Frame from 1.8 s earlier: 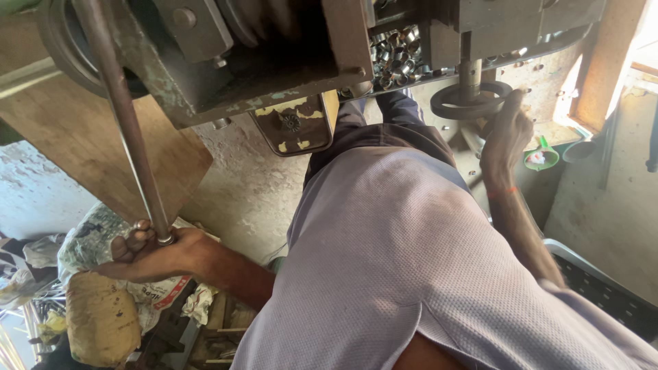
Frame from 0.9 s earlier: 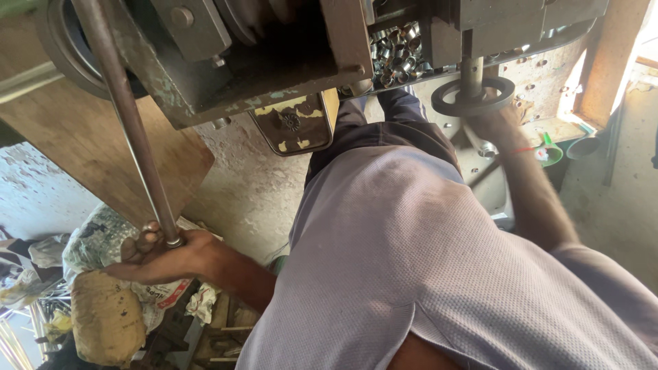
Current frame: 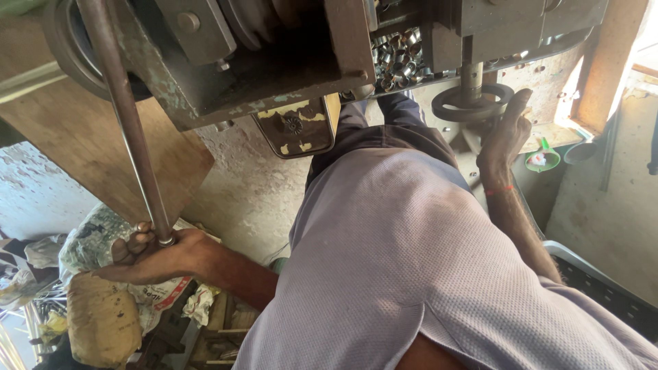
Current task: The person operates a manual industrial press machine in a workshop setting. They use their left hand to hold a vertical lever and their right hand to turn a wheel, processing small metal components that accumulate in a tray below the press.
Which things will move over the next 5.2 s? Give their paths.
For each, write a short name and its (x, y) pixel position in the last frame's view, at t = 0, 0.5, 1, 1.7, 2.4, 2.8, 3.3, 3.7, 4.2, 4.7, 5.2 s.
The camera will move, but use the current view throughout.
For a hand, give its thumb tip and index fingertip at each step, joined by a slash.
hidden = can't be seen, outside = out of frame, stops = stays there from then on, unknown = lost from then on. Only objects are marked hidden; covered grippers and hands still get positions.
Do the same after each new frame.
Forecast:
right hand: (530, 92)/(488, 99) (538, 86)/(502, 124) (486, 108)/(481, 104) (438, 126)/(438, 127) (530, 90)/(490, 121) (532, 91)/(491, 119) (488, 121)/(479, 117) (455, 108)/(449, 94) (459, 101)/(458, 91) (540, 86)/(497, 111) (460, 110)/(453, 124)

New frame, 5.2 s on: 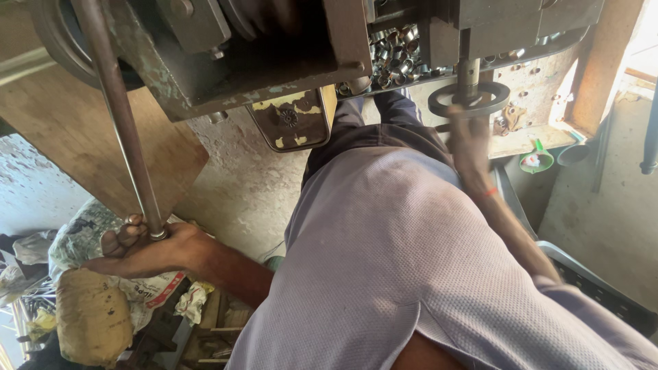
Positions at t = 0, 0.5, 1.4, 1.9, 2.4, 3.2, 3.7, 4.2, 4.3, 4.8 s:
right hand: (455, 109)/(449, 123) (436, 130)/(435, 128) (461, 115)/(446, 127) (539, 89)/(501, 122) (449, 99)/(447, 104) (468, 121)/(460, 122) (502, 97)/(473, 112) (539, 86)/(501, 121) (540, 85)/(498, 119) (479, 120)/(476, 117)

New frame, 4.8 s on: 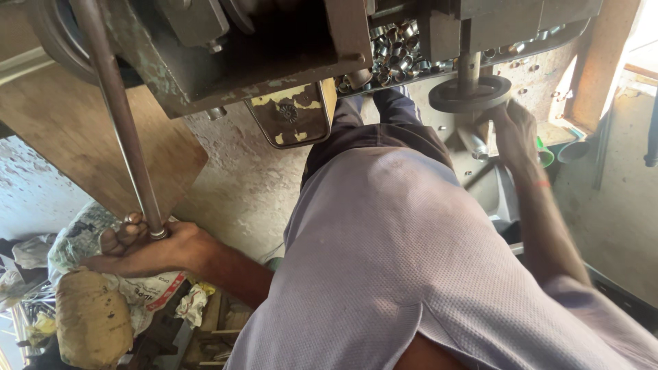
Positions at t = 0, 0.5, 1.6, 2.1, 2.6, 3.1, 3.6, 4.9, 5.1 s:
left hand: (84, 266)/(111, 237) (89, 274)/(116, 240) (86, 273)/(115, 239) (84, 270)/(113, 240) (94, 266)/(128, 241) (86, 273)/(115, 241) (90, 268)/(116, 238) (96, 269)/(128, 240) (88, 272)/(116, 241)
right hand: (481, 119)/(477, 116) (432, 105)/(436, 95) (540, 85)/(503, 122) (468, 102)/(468, 102) (462, 108)/(459, 98) (454, 104)/(458, 97) (532, 90)/(485, 109) (461, 116)/(457, 107) (423, 118)/(431, 123)

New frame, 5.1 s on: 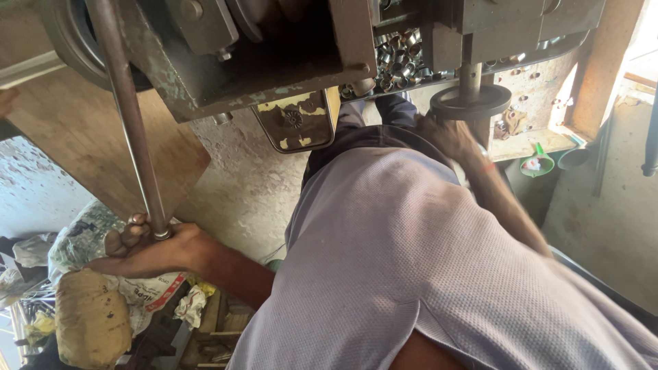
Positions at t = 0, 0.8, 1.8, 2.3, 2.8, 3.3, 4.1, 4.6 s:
right hand: (423, 121)/(431, 126) (532, 94)/(486, 113) (476, 135)/(457, 141) (421, 124)/(420, 115) (451, 120)/(444, 131) (535, 92)/(496, 128) (440, 131)/(435, 129) (458, 131)/(450, 125)

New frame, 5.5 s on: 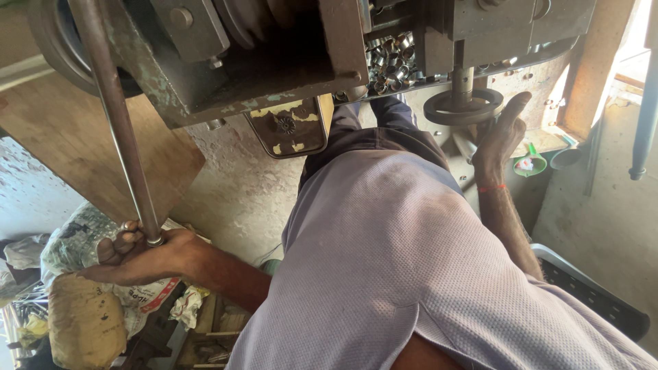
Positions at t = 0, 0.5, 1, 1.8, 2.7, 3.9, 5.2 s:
left hand: (84, 278)/(110, 246) (82, 277)/(109, 246) (95, 270)/(122, 238) (82, 280)/(110, 243) (85, 277)/(111, 244) (79, 279)/(108, 245) (81, 270)/(110, 241)
right hand: (530, 96)/(490, 128) (449, 108)/(449, 119) (455, 112)/(455, 104) (477, 109)/(454, 123) (421, 124)/(425, 124) (436, 110)/(430, 111) (481, 132)/(473, 128)

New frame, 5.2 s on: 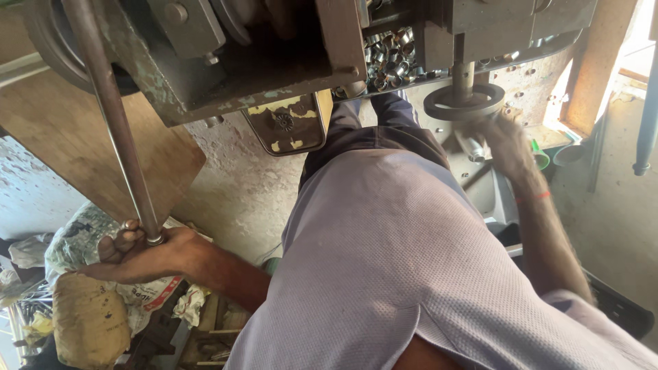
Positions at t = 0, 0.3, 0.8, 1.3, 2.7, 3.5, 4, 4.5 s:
long steel lever: (115, 113) (117, 116) (115, 118) (113, 115) (122, 111) (130, 112) (145, 109) (178, 121)
dark metal handwheel: (464, 101) (459, 104) (461, 104) (463, 104) (463, 99) (465, 102) (444, 102) (444, 102)
left hand: (81, 273)/(110, 244) (92, 275)/(120, 246) (83, 285)/(110, 251) (82, 279)/(108, 249) (95, 270)/(123, 241) (101, 266)/(132, 240) (123, 250)/(151, 228) (184, 222)/(198, 204)
right hand: (480, 130)/(472, 126) (437, 108)/(442, 85) (466, 100)/(463, 98) (517, 92)/(483, 121) (446, 104)/(452, 82) (434, 109)/(435, 100) (479, 118)/(497, 100) (472, 26)/outside

